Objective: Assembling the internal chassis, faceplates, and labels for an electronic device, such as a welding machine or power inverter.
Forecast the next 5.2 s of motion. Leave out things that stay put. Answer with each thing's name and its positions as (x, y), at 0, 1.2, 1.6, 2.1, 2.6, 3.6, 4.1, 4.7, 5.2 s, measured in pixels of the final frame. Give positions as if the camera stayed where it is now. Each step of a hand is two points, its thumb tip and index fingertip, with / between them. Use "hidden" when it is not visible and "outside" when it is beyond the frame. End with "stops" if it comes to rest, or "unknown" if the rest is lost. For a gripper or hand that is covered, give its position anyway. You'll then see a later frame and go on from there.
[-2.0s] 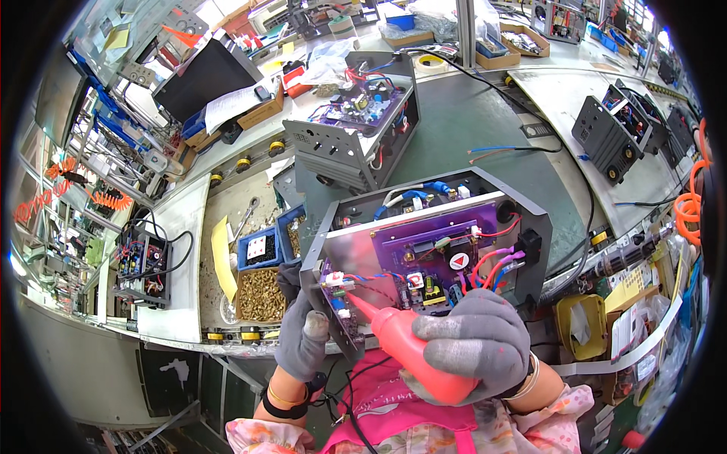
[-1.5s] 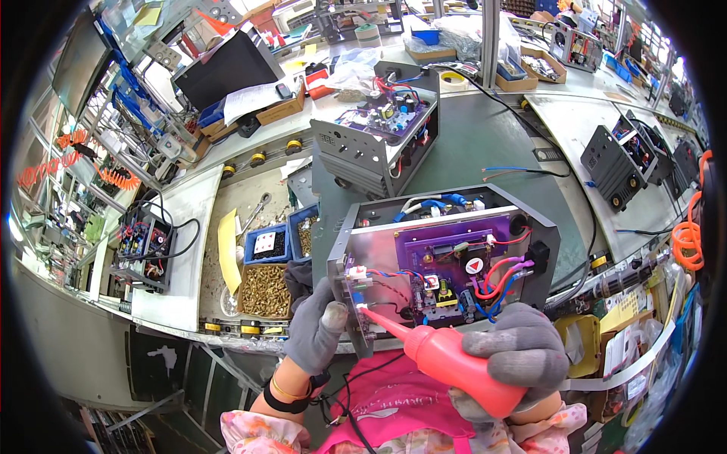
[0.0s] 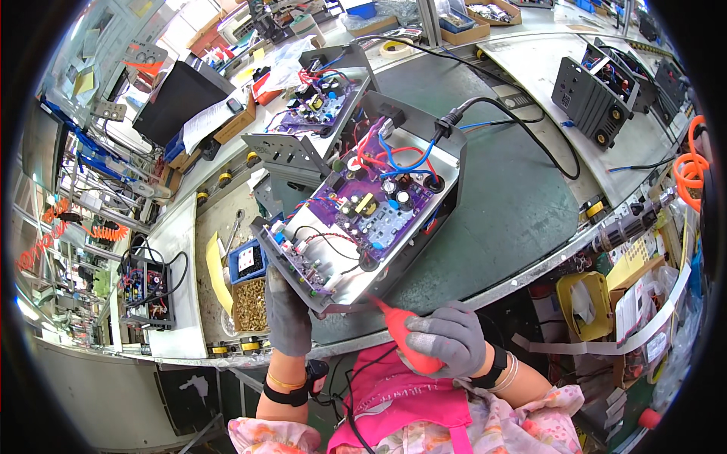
open welder chassis with purple circuit board: (361, 207) (350, 200) (349, 206) (389, 195) (410, 192) (431, 134) (429, 133) (420, 129) (420, 131)
open welder chassis with purple circuit board: (312, 113) (312, 113) (312, 113) (325, 115) (325, 118) (262, 172) (281, 162) (276, 156) (265, 169)
left hand: (270, 273)/(289, 244) (223, 187)/(247, 199) (242, 198)/(259, 198) (275, 163)/(273, 161) (280, 155)/(294, 157) (328, 259)/(298, 236) (352, 211)/(366, 197) (341, 196)/(318, 173) (300, 226)/(310, 221)
right hand: (411, 353)/(411, 339) (660, 363)/(667, 356) (667, 359)/(676, 349) (376, 327)/(382, 289) (382, 308)/(396, 284) (474, 168)/(500, 138) (465, 181)/(466, 144) (439, 182)/(430, 149) (438, 185)/(428, 151)

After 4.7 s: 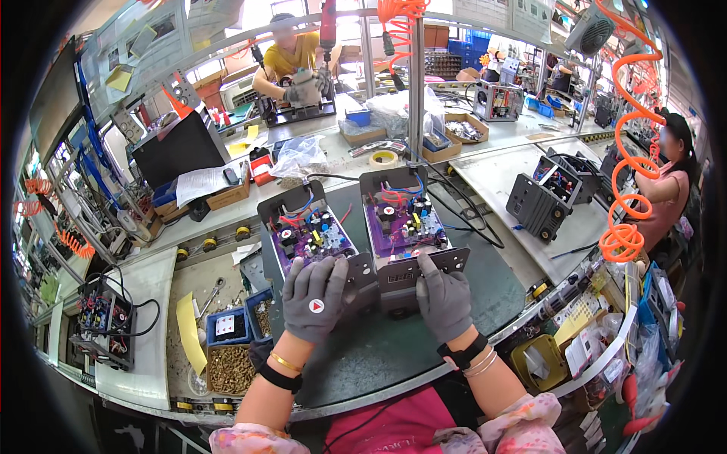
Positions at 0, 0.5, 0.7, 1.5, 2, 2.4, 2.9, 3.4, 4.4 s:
open welder chassis with purple circuit board: (312, 244) (301, 252) (303, 252) (308, 253) (304, 249) (315, 252) (308, 250) (312, 259) (312, 259)
left hand: (351, 284)/(339, 263) (310, 305)/(322, 301) (305, 304)/(319, 299) (325, 305)/(341, 300) (328, 292)/(339, 286) (335, 290)/(344, 287) (333, 292)/(344, 285) (382, 360)/(382, 337) (405, 372)/(414, 363)
right hand: (424, 279)/(423, 255) (424, 281)/(422, 256) (426, 281)/(427, 254) (547, 302)/(549, 287) (584, 333)/(589, 324) (589, 344)/(595, 335) (575, 351)/(588, 336) (595, 341)/(597, 340) (416, 389)/(414, 370)

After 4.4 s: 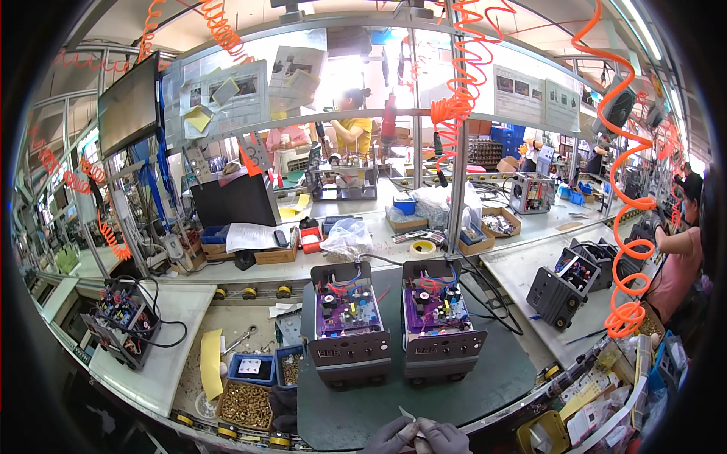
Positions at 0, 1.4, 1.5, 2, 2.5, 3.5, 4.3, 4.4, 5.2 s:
white and red faceplate label: (409, 417) (394, 425) (392, 423) (400, 440) (403, 432) (386, 422) (377, 423) (380, 423) (378, 435)
left hand: (414, 426)/(423, 421) (393, 429)/(407, 443) (394, 429)/(408, 440) (383, 429)/(379, 421) (385, 427)/(382, 427) (389, 434)/(400, 436) (394, 436)/(404, 437) (395, 436)/(405, 437) (363, 440)/(367, 432)
right hand: (421, 440)/(423, 422) (412, 443)/(407, 425) (407, 441)/(401, 422) (424, 427)/(420, 416) (418, 439)/(418, 421) (411, 450)/(401, 427) (399, 449)/(397, 424) (399, 449)/(399, 424) (396, 441)/(391, 433)

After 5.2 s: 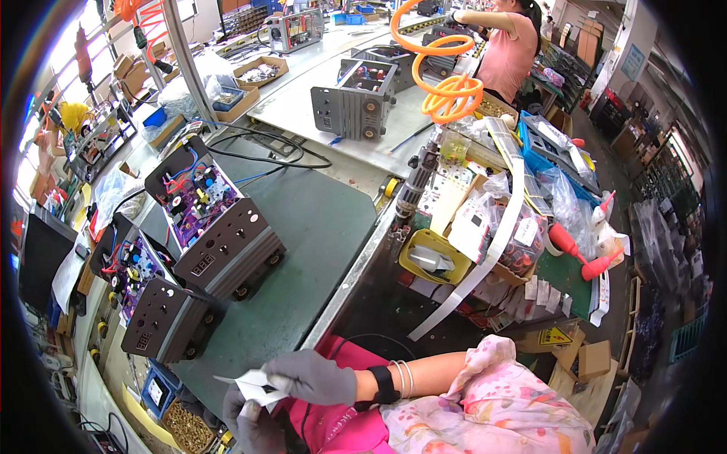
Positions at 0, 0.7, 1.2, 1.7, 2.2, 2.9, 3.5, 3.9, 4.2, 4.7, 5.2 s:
white and red faceplate label: (257, 386) (244, 353) (229, 333) (228, 258) (221, 254) stops
left hand: (251, 402)/(249, 388) (210, 408)/(201, 405) (253, 367)/(246, 357) (208, 294)/(211, 292) (205, 289)/(208, 288) (208, 287)/(211, 289) (209, 286)/(212, 296) (206, 283)/(208, 297) (205, 281)/(203, 299) (173, 344)/(167, 343) (166, 345)/(154, 344)
right hand: (273, 382)/(264, 374) (290, 320)/(283, 316) (305, 284)/(293, 266) (276, 226)/(277, 226) (264, 219)/(270, 221) (267, 217)/(272, 220) (270, 215)/(275, 217) (267, 215)/(272, 219) (262, 217)/(273, 218) (323, 224)/(341, 224) (465, 213)/(468, 204)

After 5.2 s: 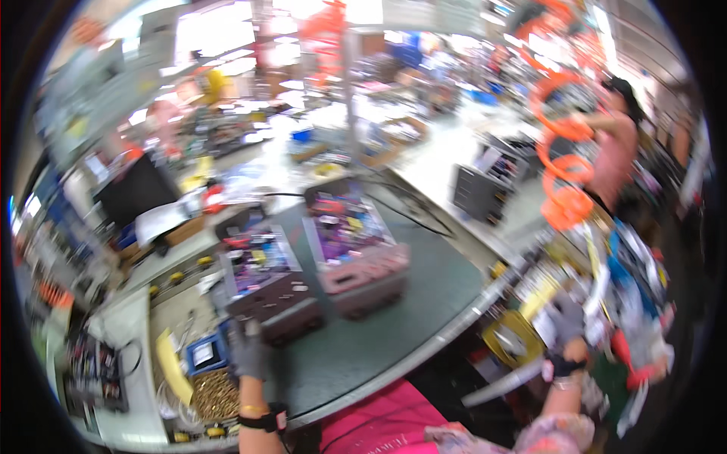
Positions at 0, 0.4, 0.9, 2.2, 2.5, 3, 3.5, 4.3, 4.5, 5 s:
open welder chassis with purple circuit board: (264, 272) (265, 297) stops
white and red faceplate label: hidden hidden hidden (338, 367) (337, 367) (335, 368) (337, 366) (317, 373) stops
left hand: (253, 323)/(238, 316) (271, 355)/(255, 340) (270, 380)/(250, 367) (342, 373)/(351, 367) (338, 373)/(349, 370) (335, 376)/(350, 378) (333, 376)/(348, 379) (318, 380)/(344, 385) (316, 381)/(339, 387) (331, 384)/(342, 383)
right hand: (552, 310)/(556, 302) (561, 307)/(562, 303) (570, 304)/(570, 301) (360, 386)/(349, 370) (357, 390)/(347, 374) (353, 392)/(343, 376) (352, 392)/(340, 376) (355, 393)/(333, 370) stops

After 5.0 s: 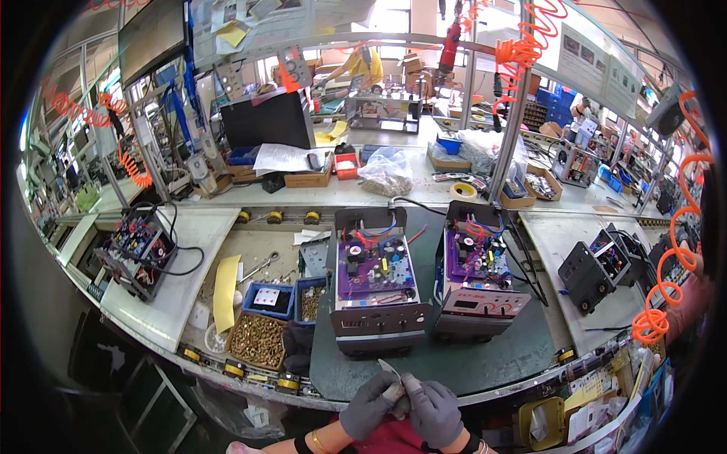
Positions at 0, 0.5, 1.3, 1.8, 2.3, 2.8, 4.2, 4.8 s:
white and red faceplate label: (391, 372) (400, 382) (390, 367) (386, 343) (381, 326) stops
white label backing paper: hidden hidden (344, 363) (306, 338) (306, 327) stops
left hand: (396, 387)/(404, 390) (385, 397)/(389, 392) (373, 386)/(371, 388) (341, 358)/(345, 357) (340, 337)/(343, 339) stops
right hand: (411, 401)/(407, 376) (422, 385)/(420, 378) (396, 404)/(389, 390) (433, 344)/(431, 343) (426, 325)/(428, 326) stops

